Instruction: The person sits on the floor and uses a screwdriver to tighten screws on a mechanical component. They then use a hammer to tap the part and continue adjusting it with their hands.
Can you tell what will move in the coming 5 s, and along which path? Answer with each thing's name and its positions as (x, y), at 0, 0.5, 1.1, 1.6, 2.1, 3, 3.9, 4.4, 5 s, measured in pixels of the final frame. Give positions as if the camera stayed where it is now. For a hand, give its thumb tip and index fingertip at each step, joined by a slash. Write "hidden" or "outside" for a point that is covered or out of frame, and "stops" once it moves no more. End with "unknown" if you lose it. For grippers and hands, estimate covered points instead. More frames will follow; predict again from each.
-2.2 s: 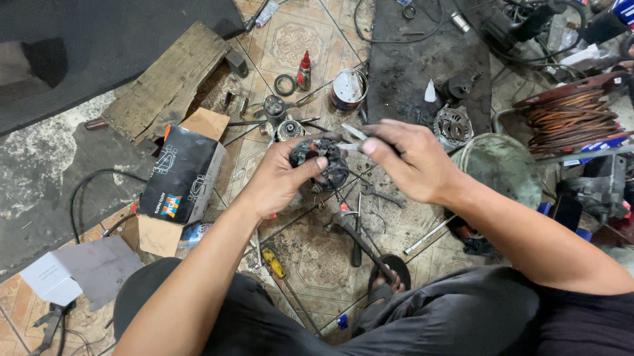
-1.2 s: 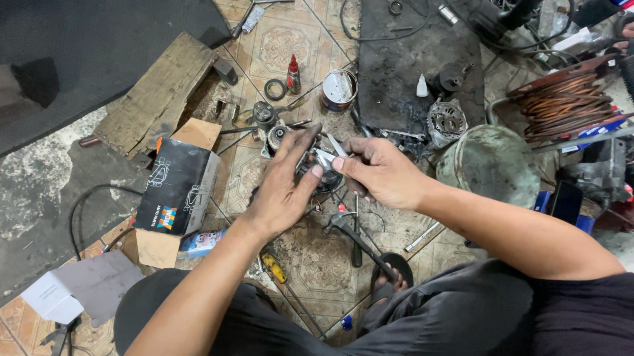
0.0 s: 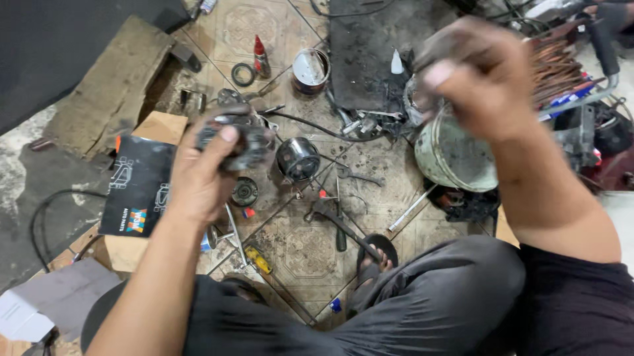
round metal brush holder plate: (236, 141) (220, 149) (277, 86) (292, 107) (309, 112) (280, 194) (292, 185) (286, 186) (291, 203)
small pliers with pointed silver jaws: (428, 94) (495, 51) (358, 35) (357, 38) (364, 107) (328, 168) (374, 159) (333, 183) (325, 211)
left hand: (233, 133)/(245, 114) (232, 140)/(235, 121) (261, 71)/(283, 72) (276, 96)/(289, 97) (293, 102)/(306, 101) (268, 185)/(283, 181) (277, 175)/(298, 173) (265, 187)/(300, 157) (272, 184)/(297, 186)
right hand: (432, 67)/(423, 63) (497, 17)/(498, 26) (353, 39)/(352, 24) (360, 38)/(361, 33) (352, 109)/(361, 105) (322, 166)/(329, 156) (367, 169)/(374, 174) (327, 194)/(332, 190) (325, 226)/(331, 219)

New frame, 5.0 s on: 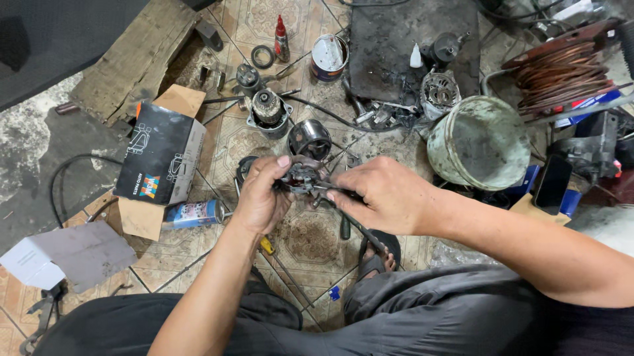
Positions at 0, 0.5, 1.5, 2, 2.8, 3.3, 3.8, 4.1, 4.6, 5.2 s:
round metal brush holder plate: (302, 181) (313, 163) (291, 170) (310, 169) (309, 154) (321, 170) (337, 174) (332, 174) (325, 179) (326, 181)
small pliers with pointed silver jaws: (335, 189) (329, 163) (334, 166) (336, 167) (373, 144) (395, 131) (368, 165) (373, 173) (358, 182) (351, 182)
left hand: (285, 160)/(310, 164) (296, 163)/(320, 147) (261, 153)/(290, 138) (283, 146)/(309, 140) (280, 143)/(300, 134) (301, 141)/(333, 136) (344, 186)/(347, 150) (343, 179)/(345, 147) (305, 172)/(342, 154) (313, 189)/(340, 157)
right hand: (334, 203)/(341, 198) (338, 183)/(334, 159) (319, 181)/(313, 149) (328, 177)/(331, 150) (337, 160)/(342, 153) (396, 147)/(404, 138) (371, 175)/(374, 154) (370, 189)/(370, 174) (356, 198)/(355, 189) (348, 193)/(347, 179)

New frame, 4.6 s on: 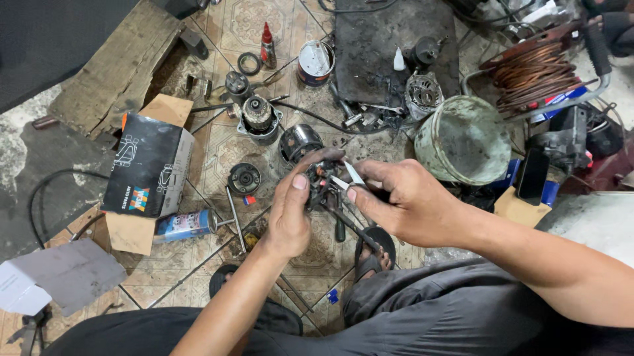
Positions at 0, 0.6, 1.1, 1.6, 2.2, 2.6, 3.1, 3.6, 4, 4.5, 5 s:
round metal brush holder plate: (321, 182) (323, 183) (319, 188) (335, 181) (321, 171) (325, 156) (320, 153) (312, 148) (314, 143) (307, 144) (305, 141)
small pliers with pointed silver jaws: (354, 183) (347, 182) (346, 186) (347, 181) (371, 135) (377, 133) (382, 128) (370, 140) (370, 133) (362, 135) (363, 135)
left hand: (301, 175)/(336, 156) (311, 191)/(335, 159) (297, 181)/(322, 158) (321, 178)/(337, 161) (298, 155)/(336, 175) (308, 155)/(313, 151) (295, 150)/(305, 140) (287, 147)/(292, 138) (287, 146)/(293, 131) (281, 144)/(286, 131) (277, 142)/(285, 129)
right hand: (352, 198)/(351, 190) (345, 194)/(342, 180) (340, 203)/(338, 164) (340, 198)/(352, 185) (359, 155)/(357, 152) (362, 150)/(356, 150) (362, 141)/(356, 137) (342, 160)/(338, 144) (341, 149)/(339, 139) (334, 151)/(333, 145) (333, 149)/(331, 143)

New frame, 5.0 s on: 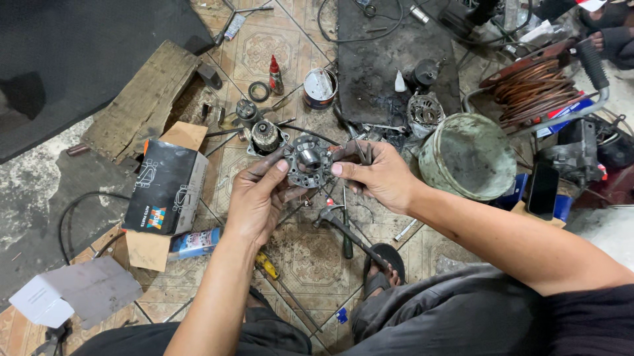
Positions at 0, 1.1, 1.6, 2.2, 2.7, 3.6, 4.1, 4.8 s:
round metal brush holder plate: (308, 161) (314, 160) (317, 158) (318, 171) (287, 157) (300, 164) stops
small pliers with pointed silver jaws: (363, 154) (371, 150) (372, 150) (367, 150) (347, 151) (329, 168) stops
left hand: (282, 163)/(290, 151) (290, 166)/(291, 153) (287, 163)/(292, 153) (297, 170)/(308, 165) (295, 166)/(280, 143) (301, 167)/(299, 152) (303, 168)/(296, 160) (305, 169)/(294, 159)
right hand: (335, 168)/(333, 162) (342, 164)/(339, 155) (345, 163)/(343, 156) (342, 161)/(336, 157) (343, 166)/(335, 158) (330, 173)/(331, 181) (331, 174)/(333, 166) (326, 171)/(326, 170)

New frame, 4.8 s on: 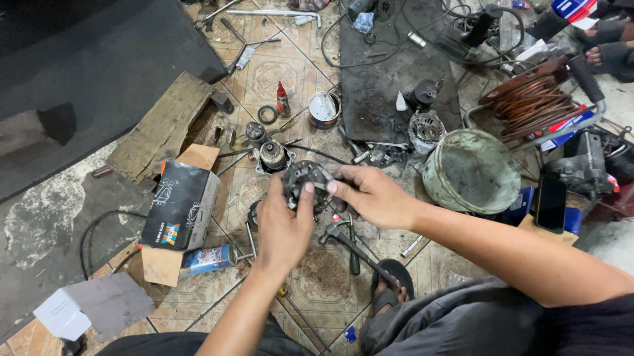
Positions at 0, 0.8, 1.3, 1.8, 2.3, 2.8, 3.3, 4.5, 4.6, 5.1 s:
round metal brush holder plate: (306, 183) (297, 180) (296, 174) (300, 175) (318, 183) (333, 176) (327, 192) (324, 199) stops
small pliers with pointed silver jaws: (329, 182) (348, 168) (355, 175) (376, 188) (368, 194) stops
left hand: (309, 186)/(299, 177) (270, 176)/(287, 153) (243, 171)/(287, 147) (306, 192)/(289, 148) (330, 216)/(314, 153) (313, 192)/(304, 158) (321, 191)/(312, 185) (308, 186)/(307, 186) (309, 184)/(307, 184) (306, 180)/(304, 177)
right hand: (328, 187)/(329, 187) (346, 179)/(342, 181) (351, 180)/(349, 178) (378, 195)/(376, 178) (355, 166)/(343, 151) (357, 177)/(349, 148) (343, 208)/(345, 174) (337, 212)/(324, 186) (338, 211)/(324, 183) (340, 206)/(327, 181)

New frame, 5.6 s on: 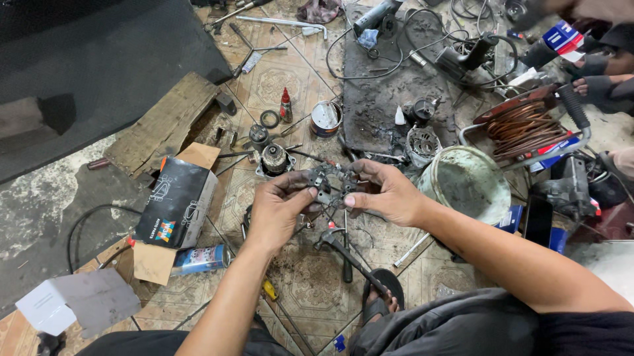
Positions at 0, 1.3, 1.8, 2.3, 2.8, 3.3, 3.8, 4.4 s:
round metal brush holder plate: (333, 185) (333, 185) (306, 171) (304, 170) (298, 170) (279, 161) (275, 168) (274, 169)
left hand: (315, 191)/(317, 178) (318, 198)/(316, 174) (291, 185)/(288, 167) (289, 182)/(287, 166) (283, 180)/(282, 162) (263, 170)/(259, 163) (262, 174)/(259, 166) (258, 179)/(256, 173)
right hand: (349, 199)/(341, 174) (351, 198)/(344, 174) (367, 173)/(359, 163) (363, 177)/(356, 173) (364, 175)/(357, 170) (368, 170)/(361, 165) (361, 187)/(358, 182) (340, 200)/(342, 182)

